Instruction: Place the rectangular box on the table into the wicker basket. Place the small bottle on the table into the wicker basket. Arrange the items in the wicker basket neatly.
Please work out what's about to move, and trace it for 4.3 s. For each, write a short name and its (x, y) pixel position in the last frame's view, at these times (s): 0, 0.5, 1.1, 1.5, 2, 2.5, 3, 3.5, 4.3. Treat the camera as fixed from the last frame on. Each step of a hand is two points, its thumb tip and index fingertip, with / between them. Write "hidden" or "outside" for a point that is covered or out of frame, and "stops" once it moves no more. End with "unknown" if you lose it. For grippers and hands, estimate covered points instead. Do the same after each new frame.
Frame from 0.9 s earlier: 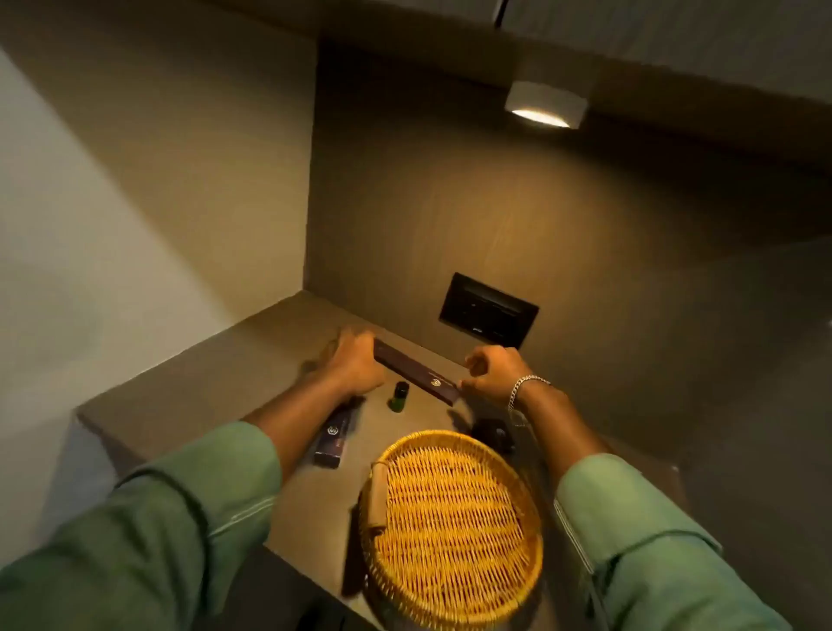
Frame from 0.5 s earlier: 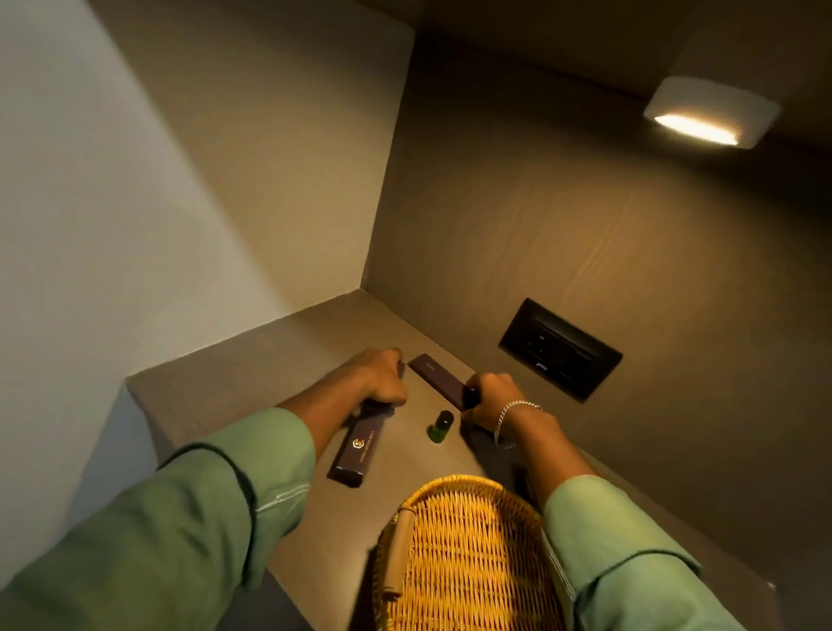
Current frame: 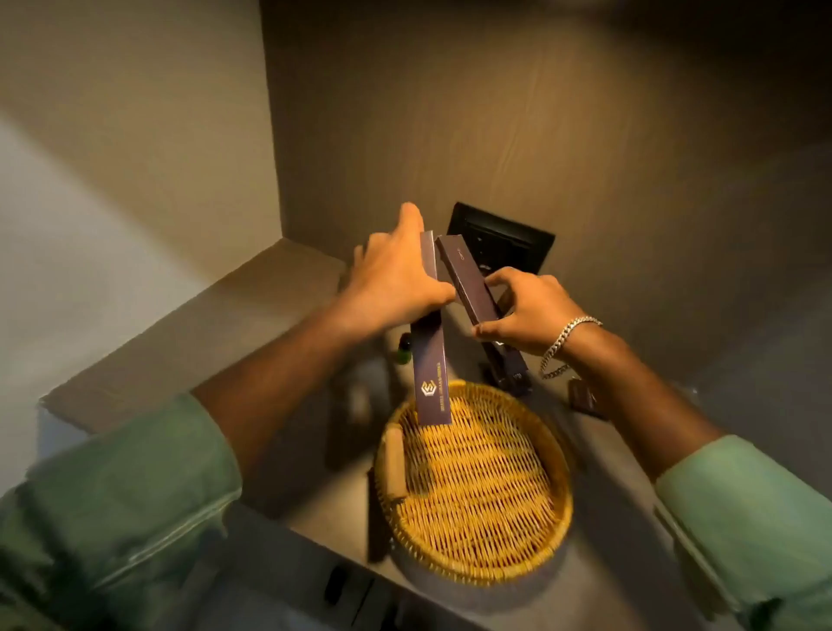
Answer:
long dark brown box: (429, 332) (426, 450) (454, 476) stops
long dark brown box: (476, 299) (503, 435) (533, 452) (533, 452) (533, 452) (533, 452) (533, 452) (516, 435) (522, 446)
small square brown box: hidden (518, 380) (518, 380) (526, 377) (541, 373) (508, 427) (482, 468) (475, 475) (475, 475)
small square brown box: (586, 398) (586, 398) (586, 398) (590, 397) (620, 446) (504, 541) (503, 558) stops
round wicker basket: (474, 481) (474, 481) (474, 481) (474, 481) (474, 481) (474, 481) (474, 481) (477, 492) (484, 496)
left hand: (457, 302)/(425, 249) (449, 394)/(415, 346) (531, 345)/(518, 314) (535, 389)/(524, 362) (554, 404)/(540, 367) (507, 471)/(499, 427) (499, 478)/(499, 426) (415, 461)/(407, 433) (414, 491)/(393, 428)
right hand: (474, 342)/(487, 285) (493, 472)/(505, 396) (605, 371)/(596, 345) (591, 423)/(589, 373) (576, 482)/(600, 431) (467, 534)/(504, 524) (473, 527)/(507, 516) (507, 431)/(521, 412) (410, 351)/(391, 342)

